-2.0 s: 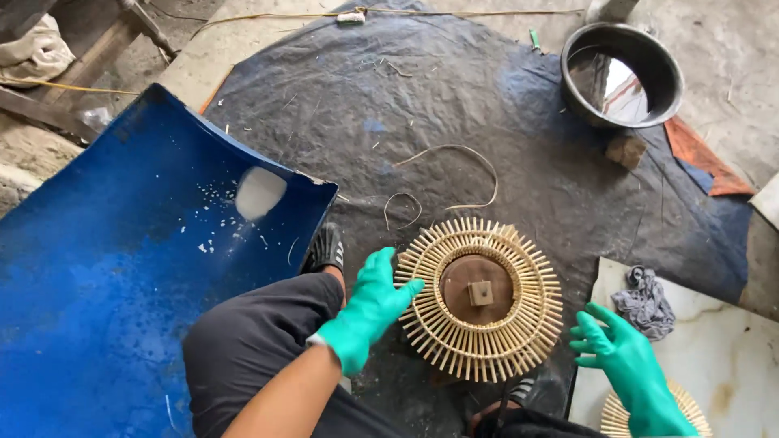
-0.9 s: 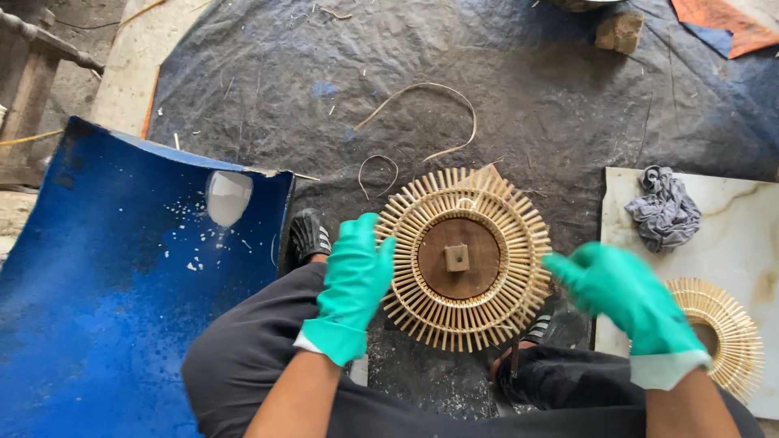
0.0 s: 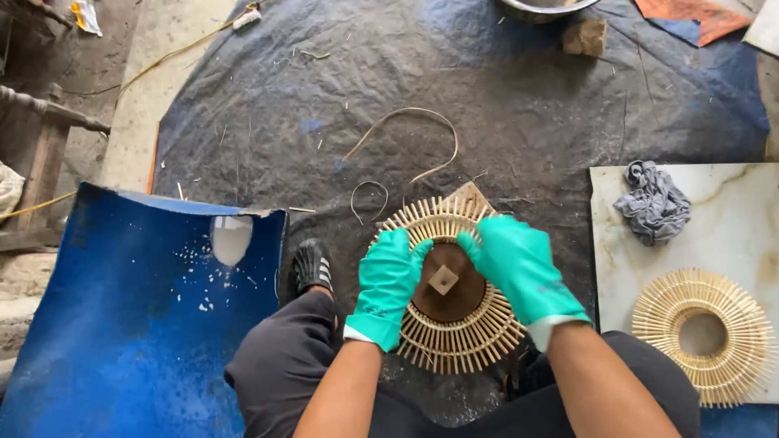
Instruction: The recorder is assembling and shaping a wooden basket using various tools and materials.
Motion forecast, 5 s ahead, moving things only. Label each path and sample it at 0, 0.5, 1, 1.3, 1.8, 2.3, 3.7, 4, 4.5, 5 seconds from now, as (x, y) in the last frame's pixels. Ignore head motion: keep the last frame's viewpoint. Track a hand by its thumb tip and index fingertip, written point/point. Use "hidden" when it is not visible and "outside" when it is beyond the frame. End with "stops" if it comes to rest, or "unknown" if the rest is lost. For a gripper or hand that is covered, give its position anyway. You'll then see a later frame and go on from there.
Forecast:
round rattan spoked basket frame: (448, 283) (454, 286) (463, 266) (461, 261) (457, 273) (459, 283) (445, 288) (447, 288) (443, 281) (450, 282)
round wooden mold disc with square peg: (446, 281) (452, 283) (456, 267) (454, 261) (456, 272) (455, 279) (450, 284) (454, 282) stops
long dark metal bar tool: hidden hidden hidden hidden hidden hidden (583, 436) (554, 427) (559, 428) (565, 434)
left hand: (429, 245)/(405, 245) (444, 236)/(423, 243) (393, 242)/(395, 233) (403, 247)/(407, 237) (455, 313)/(434, 247) (462, 319)/(429, 257) (467, 328)/(445, 248) (474, 327)/(442, 247) stops
right hand: (464, 239)/(488, 244) (462, 236)/(483, 248) (504, 211)/(523, 227) (527, 193)/(543, 211) (533, 274)/(542, 283) (526, 281)/(533, 278) (589, 383)/(582, 340) (554, 391)/(549, 352) (562, 394)/(554, 365) (569, 402)/(556, 367)

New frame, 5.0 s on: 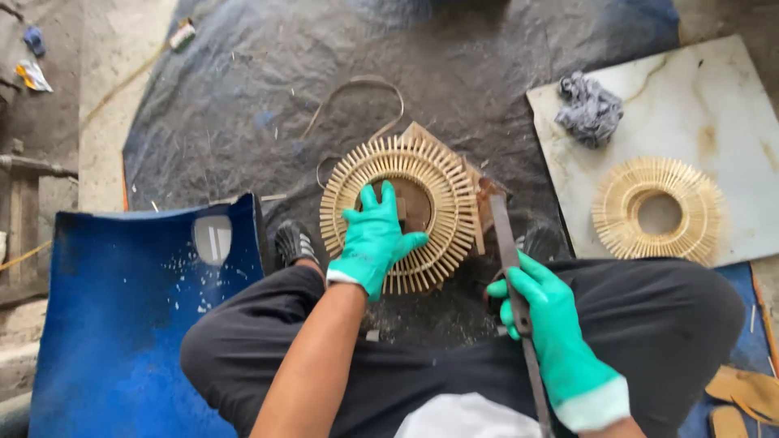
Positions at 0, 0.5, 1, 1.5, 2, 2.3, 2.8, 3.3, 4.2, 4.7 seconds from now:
round wooden mold disc with square peg: (403, 209) (401, 213) (403, 218) (406, 220) (400, 214) (404, 219) (408, 218) (406, 215) (411, 218) (413, 221)
long dark metal bar tool: (519, 309) (510, 315) (519, 321) (516, 307) (509, 314) (516, 320) (523, 322) (524, 322) (528, 329) (538, 326)
left hand: (424, 247)/(381, 188) (424, 252)/(398, 190) (423, 253)/(403, 191) (426, 256)/(405, 190) (430, 249)/(409, 192) (426, 252)/(410, 199) (433, 252)/(408, 194) (439, 251)/(422, 200) (439, 253)/(418, 198) (437, 252)/(400, 191)

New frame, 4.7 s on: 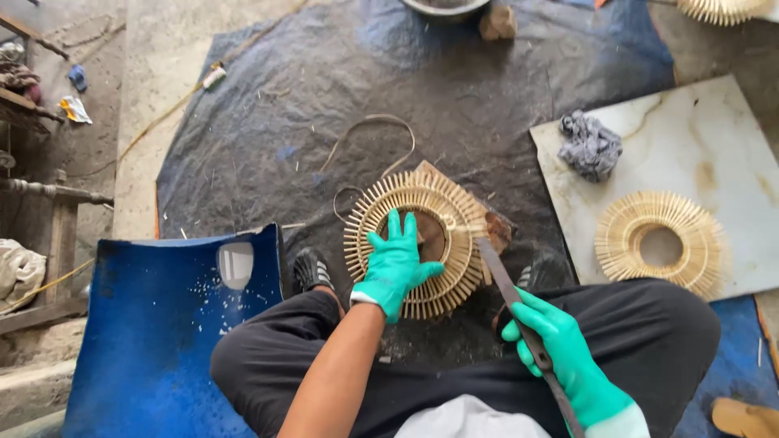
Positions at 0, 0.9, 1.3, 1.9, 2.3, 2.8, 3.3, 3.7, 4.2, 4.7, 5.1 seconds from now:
round rattan spoked basket frame: (415, 243) (399, 227) (411, 238) (409, 230) (408, 223) (411, 223) (402, 213) (398, 197) (403, 208) (403, 214) (402, 217)
round wooden mold disc with square peg: (419, 240) (404, 225) (408, 237) (409, 231) (406, 228) (410, 227) (404, 213) (398, 216) stops
long dark metal bar tool: (532, 341) (555, 261) (496, 213) (421, 155) stops
left hand: (441, 269)/(406, 211) (421, 265)/(382, 207) (350, 231)/(336, 210) (342, 226)/(335, 217) (351, 216)/(330, 194) (345, 223)/(326, 208) (344, 225)/(332, 216) (335, 201)/(338, 194) (343, 218)/(334, 194) (350, 225)/(342, 212) (364, 224)/(345, 187)
right hand: (520, 304)/(509, 287) (515, 256)/(505, 251) (494, 228)/(513, 247) (485, 178)/(493, 197) (444, 187)/(467, 183) (447, 167)/(464, 160) (421, 297)/(398, 254) (466, 216)/(443, 200) (479, 183)/(474, 176) (445, 196)/(448, 194) (441, 196)/(446, 193)

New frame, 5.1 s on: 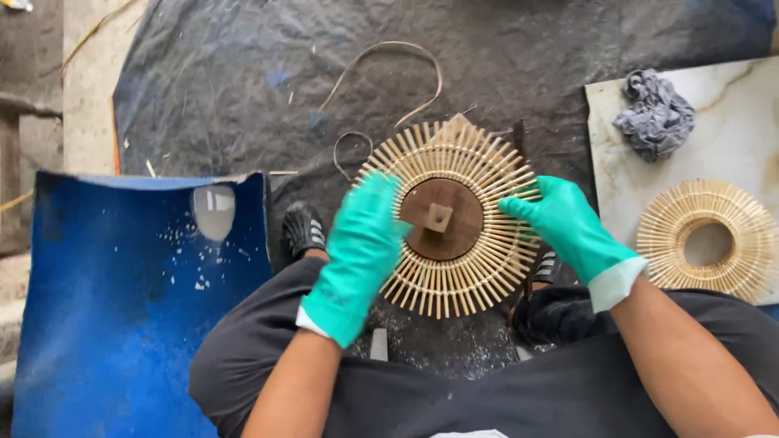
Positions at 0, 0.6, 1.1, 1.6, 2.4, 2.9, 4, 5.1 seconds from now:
round rattan spoked basket frame: (446, 219) (440, 230) (428, 234) (400, 222) (441, 246) (429, 251) (434, 258) (435, 247)
round wooden mold disc with square peg: (441, 219) (442, 230) (419, 227) (439, 216) (435, 246) (423, 254) (433, 265) (430, 253)
left hand: (398, 225)/(380, 178) (441, 284)/(460, 200) (425, 236)/(411, 205) (404, 329)/(423, 238) (369, 271)/(356, 287) (353, 253)/(336, 250) (423, 193)/(416, 191) (378, 191)/(371, 187)
right hand: (503, 201)/(507, 194) (506, 209)/(515, 210) (555, 156)/(562, 151) (546, 178)/(504, 191) (515, 148)/(508, 154) (517, 201)/(521, 216) (445, 200)/(461, 202) (470, 158)/(494, 166)

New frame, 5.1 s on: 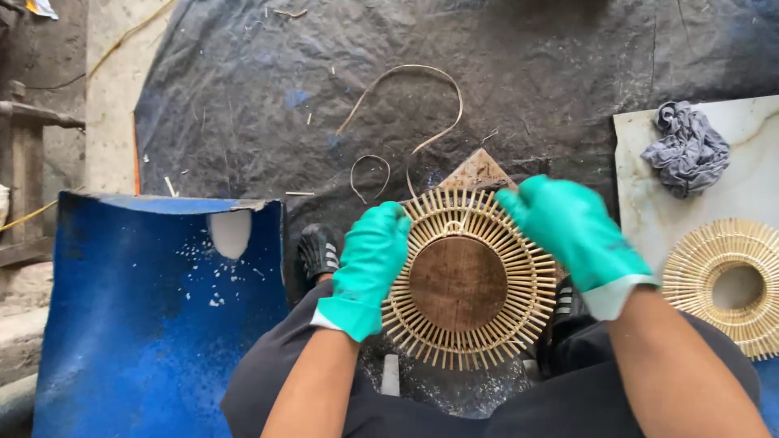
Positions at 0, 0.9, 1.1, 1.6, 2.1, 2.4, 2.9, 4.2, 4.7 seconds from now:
round rattan spoked basket frame: (464, 279) (464, 284) (464, 289) (470, 285) (468, 284) (468, 286) (481, 280) (467, 294) (481, 283)
round wooden mold disc with square peg: (458, 283) (459, 293) (462, 294) (468, 290) (464, 287) (465, 288) (478, 284) (462, 297) (478, 290)
left hand: (404, 219)/(396, 213) (451, 215)/(430, 219) (448, 215)/(429, 217) (451, 296)/(421, 219) (441, 288)/(413, 221) (447, 292)/(412, 216) (431, 259)/(410, 221) (433, 291)/(386, 230) (464, 296)/(432, 217)
right hand: (505, 189)/(527, 196) (477, 220)/(499, 230) (484, 218)/(505, 224) (478, 219)/(508, 223) (505, 196)/(529, 206) (489, 217)/(518, 222) (557, 178)/(580, 196) (518, 217)/(541, 229) (492, 220)/(517, 229)

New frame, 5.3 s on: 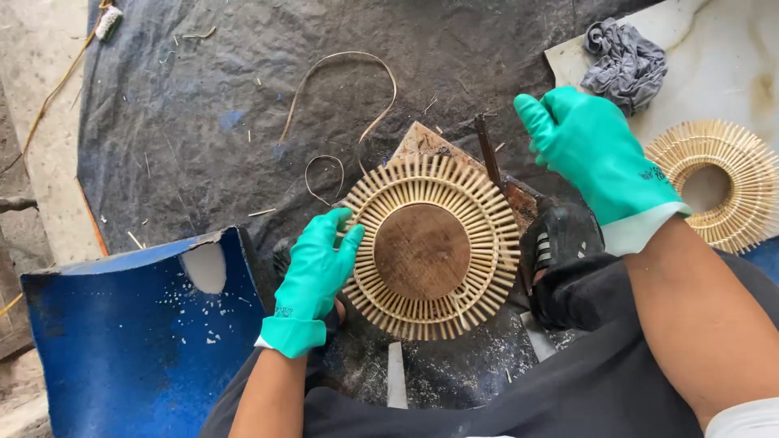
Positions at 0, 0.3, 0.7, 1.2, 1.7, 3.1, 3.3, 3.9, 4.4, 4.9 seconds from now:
round rattan spoked basket frame: (427, 247) (427, 253) (435, 265) (438, 265) (426, 254) (410, 240) (412, 235) (403, 249) (416, 264) (431, 268)
round wooden mold disc with square peg: (421, 252) (421, 255) (430, 268) (433, 269) (421, 257) (409, 245) (409, 241) (399, 250) (416, 263) (429, 265)
short flat wooden stick: hidden hidden hidden hidden hidden hidden hidden (495, 256) (515, 244) (550, 232)
left hand: (361, 233)/(347, 213) (360, 247)/(343, 225) (409, 261)/(374, 204) (406, 274)/(372, 208) (413, 247)/(376, 173) (372, 253)/(326, 191) (376, 254)/(323, 192) (331, 268)/(302, 238) (432, 276)/(405, 219) (431, 276)/(407, 223)
right hand: (518, 104)/(537, 122) (522, 102)/(542, 128) (446, 200)/(474, 202) (441, 180)/(468, 179) (458, 203)/(486, 208) (446, 184)/(478, 183) (446, 172)/(476, 174) (525, 157)/(552, 154) (505, 223)/(555, 195) (568, 235)/(566, 245)

